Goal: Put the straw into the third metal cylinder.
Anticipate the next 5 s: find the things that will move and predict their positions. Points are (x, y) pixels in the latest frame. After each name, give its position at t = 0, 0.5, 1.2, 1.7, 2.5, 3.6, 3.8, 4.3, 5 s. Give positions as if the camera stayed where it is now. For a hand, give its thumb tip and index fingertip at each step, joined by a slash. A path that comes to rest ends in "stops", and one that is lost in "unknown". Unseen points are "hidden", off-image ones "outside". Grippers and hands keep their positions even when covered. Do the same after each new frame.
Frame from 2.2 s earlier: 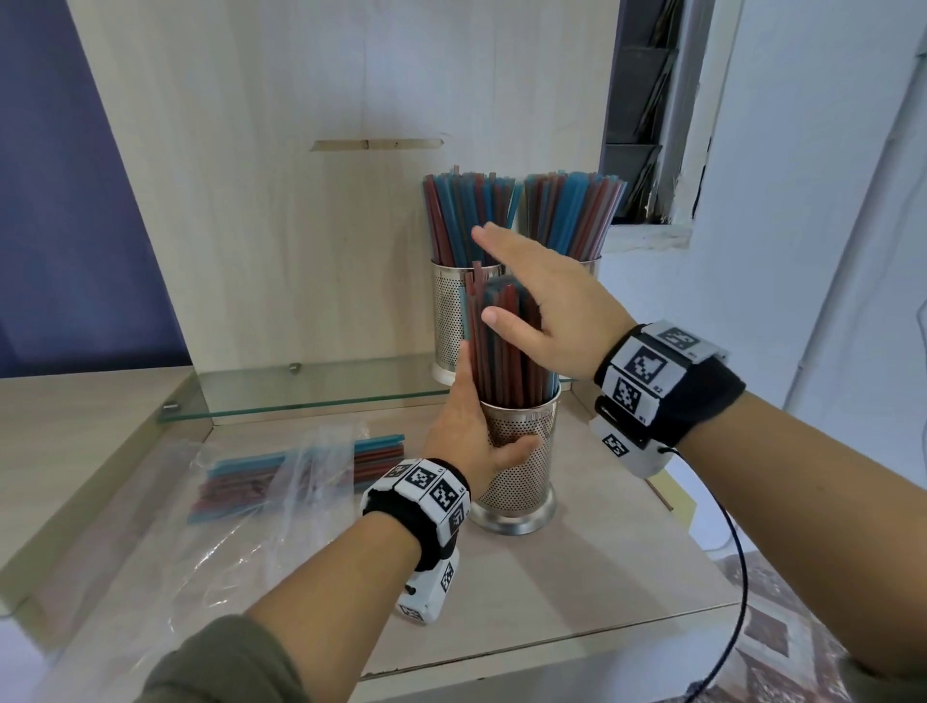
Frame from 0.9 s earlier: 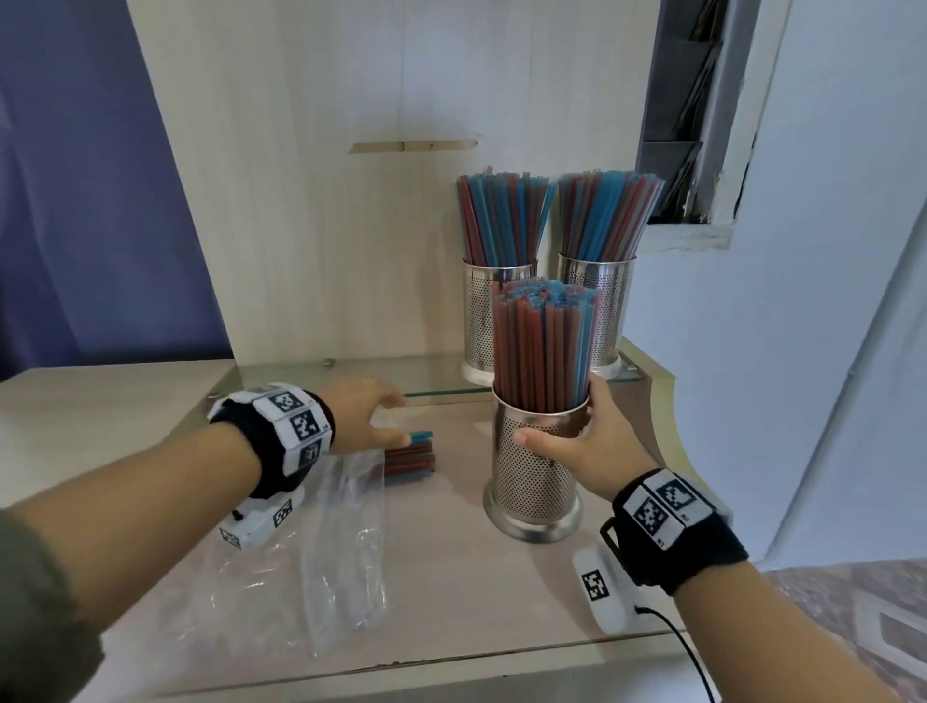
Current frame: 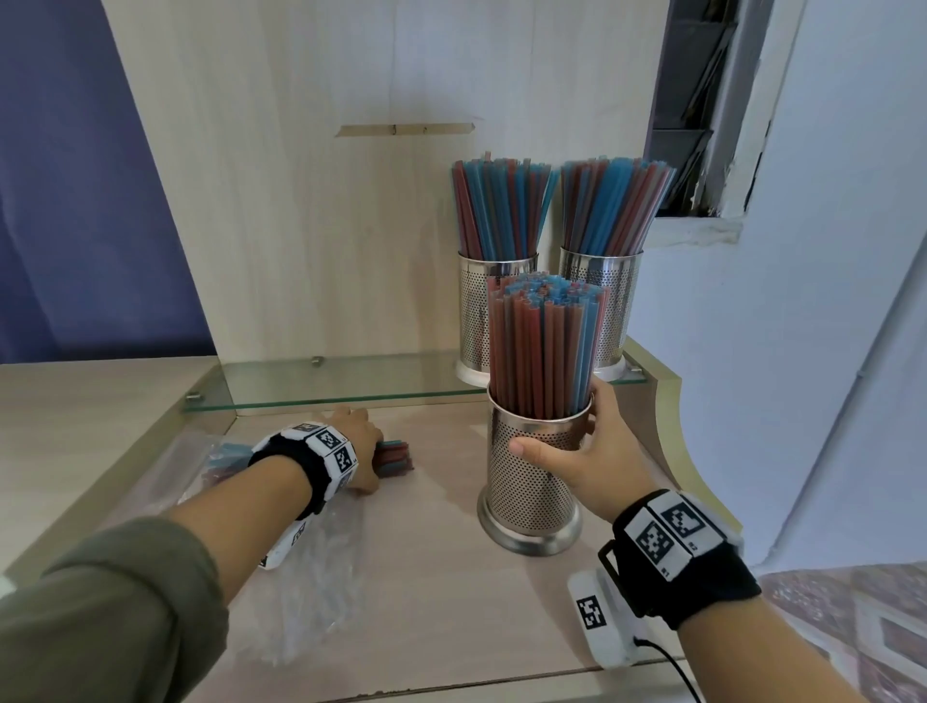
bundle of red and blue straws: (330, 461) (341, 451) (307, 562) (355, 576) hidden (171, 251) (252, 271) hidden (764, 254)
clear plastic bag: (297, 558) (295, 572) (298, 603) (290, 610) (327, 582) (275, 477) stops
left hand: (372, 486)/(369, 457) (411, 443)/(408, 420) (418, 494)/(405, 479) (382, 566)/(409, 496) (417, 402)/(409, 394) (223, 161)/(221, 161) (310, 176)/(305, 181) (548, 303)/(547, 152) (567, 435)/(496, 293)
right hand: (511, 451)/(559, 376) (511, 450)/(559, 375) (508, 448)/(557, 377) (512, 447)/(559, 378) (338, 606)/(364, 515) (382, 549)/(414, 483) (374, 489)/(402, 370) (450, 455)/(471, 464) (627, 266)/(628, 279)

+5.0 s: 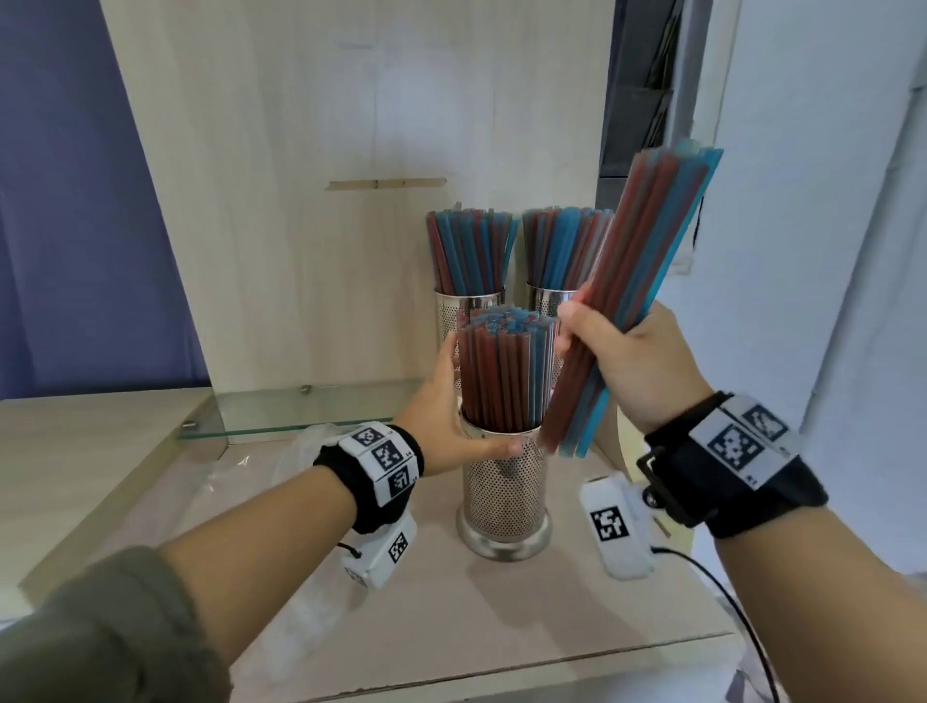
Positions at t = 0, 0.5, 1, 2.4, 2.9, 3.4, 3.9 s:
bundle of red and blue straws: (626, 297) (624, 271) (610, 293) (536, 308) (513, 313) (529, 329) (518, 340)
left hand: (526, 446)/(465, 325) (525, 453)/(460, 338) (522, 451)/(451, 338) stops
right hand: (563, 301)/(565, 312) (565, 269)/(568, 278) (561, 287)/(562, 296) (494, 305)/(508, 294) (484, 223)/(504, 146) (513, 245)/(514, 239) (517, 250)/(494, 211)

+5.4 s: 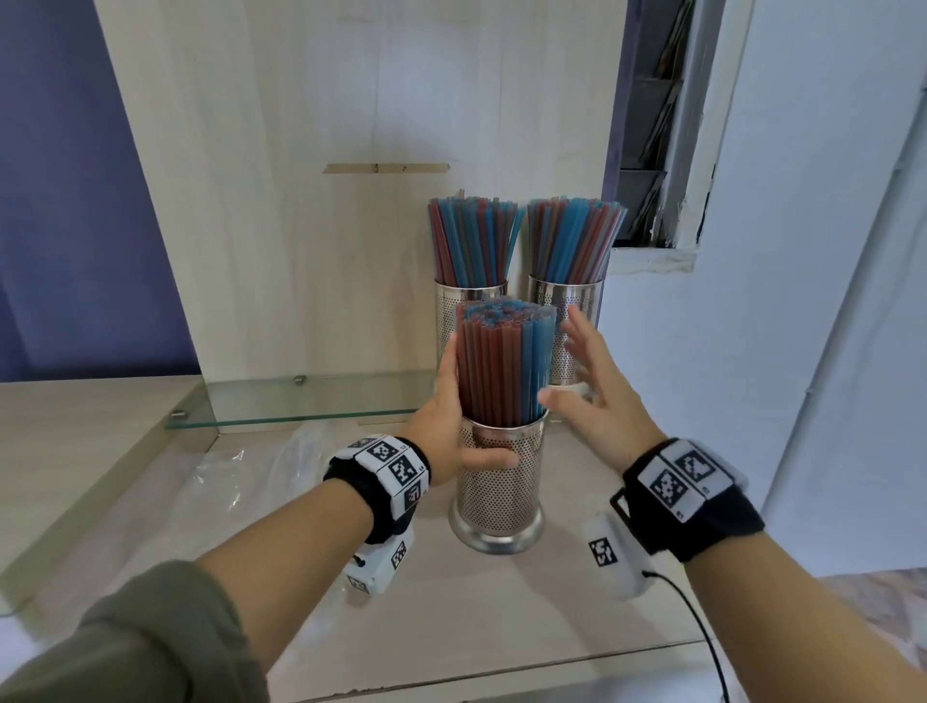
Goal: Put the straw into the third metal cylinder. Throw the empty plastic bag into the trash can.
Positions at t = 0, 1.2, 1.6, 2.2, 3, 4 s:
perforated metal cylinder with straws: (500, 483) (431, 501) (376, 346) (371, 345) (369, 354) (369, 354)
clear plastic bag: (268, 486) (268, 486) (268, 486) (238, 563) (384, 554) (434, 568)
left hand: (519, 460)/(454, 327) (327, 598)/(337, 498) (333, 594)/(337, 501) (327, 584)/(335, 502) (443, 538)/(430, 442) (456, 511)/(438, 440)
right hand: (531, 392)/(567, 309) (408, 473)/(458, 390) (343, 315)/(423, 261) (350, 317)/(420, 273) (383, 622)/(421, 429) (439, 664)/(431, 467)

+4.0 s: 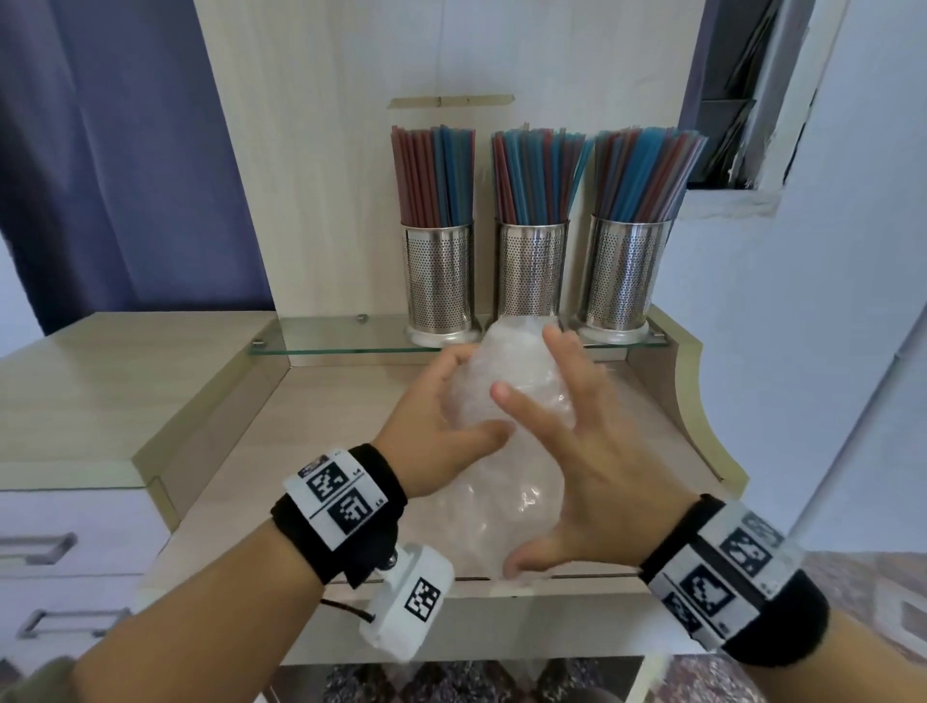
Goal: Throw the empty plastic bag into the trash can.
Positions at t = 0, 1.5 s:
clear plastic bag: (507, 442) outside
left hand: (514, 427)/(498, 364) (810, 618)/(768, 554)
right hand: (496, 551)/(496, 377) outside

